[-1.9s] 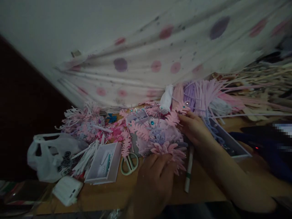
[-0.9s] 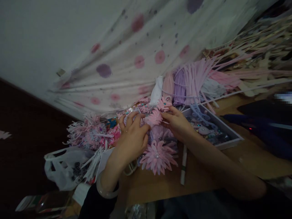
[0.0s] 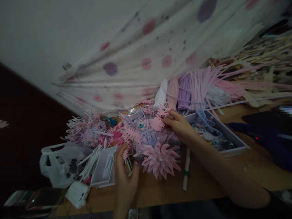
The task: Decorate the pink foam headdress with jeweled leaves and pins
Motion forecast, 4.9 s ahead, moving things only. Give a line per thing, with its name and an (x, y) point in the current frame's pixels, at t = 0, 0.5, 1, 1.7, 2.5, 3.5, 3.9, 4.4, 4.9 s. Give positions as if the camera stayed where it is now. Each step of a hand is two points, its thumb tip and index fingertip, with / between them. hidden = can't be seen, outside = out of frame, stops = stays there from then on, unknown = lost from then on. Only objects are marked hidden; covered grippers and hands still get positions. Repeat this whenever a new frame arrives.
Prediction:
pink jeweled foam leaf: (160, 120) (155, 116) (156, 114) (155, 116) (159, 117) stops
left hand: (134, 159)/(129, 145) (154, 161)/(131, 146) (154, 160)/(132, 146) unknown
right hand: (160, 118)/(161, 115) (153, 120)/(157, 116) (152, 123)/(157, 113) (149, 126)/(156, 116) (153, 127)/(160, 117) (154, 127)/(158, 119) (153, 129)/(158, 120) stops

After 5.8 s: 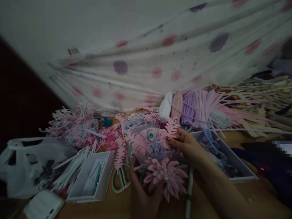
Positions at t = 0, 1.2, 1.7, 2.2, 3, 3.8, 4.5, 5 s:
right hand: (165, 142)/(169, 134) (168, 139)/(170, 129) (167, 141)/(169, 128) (168, 140)/(170, 131) (168, 144)/(169, 132) (168, 145)/(170, 136) (168, 139)/(171, 130) (163, 144)/(168, 132)

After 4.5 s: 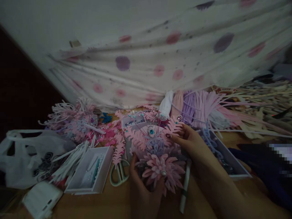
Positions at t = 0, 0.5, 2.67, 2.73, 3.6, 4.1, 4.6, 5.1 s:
pink jeweled foam leaf: (172, 129) (169, 130) hidden hidden (164, 124) (165, 126) (166, 128) (165, 131)
left hand: (157, 173)/(135, 156) (157, 173)/(135, 156) (139, 142)/(138, 144) (139, 143)/(138, 145) (142, 140)/(138, 138) (140, 141)/(135, 138) (139, 141)/(134, 141) (136, 143)/(129, 143)
right hand: (167, 136)/(171, 128) (162, 141)/(168, 129) unknown

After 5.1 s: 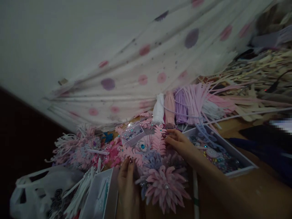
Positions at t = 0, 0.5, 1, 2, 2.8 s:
pink jeweled foam leaf: (159, 139) (152, 137) (145, 140) (145, 137) (150, 142)
pink jeweled foam leaf: (131, 155) (128, 155) (126, 161) stops
left hand: (134, 159)/(129, 160) (135, 158)/(131, 158) (133, 161)/(135, 164) (135, 161)/(137, 161) (135, 161)/(134, 159)
right hand: (162, 136)/(164, 132) (154, 150)/(160, 139) (147, 156)/(153, 140) (147, 149)/(152, 140) (165, 124)/(168, 123)

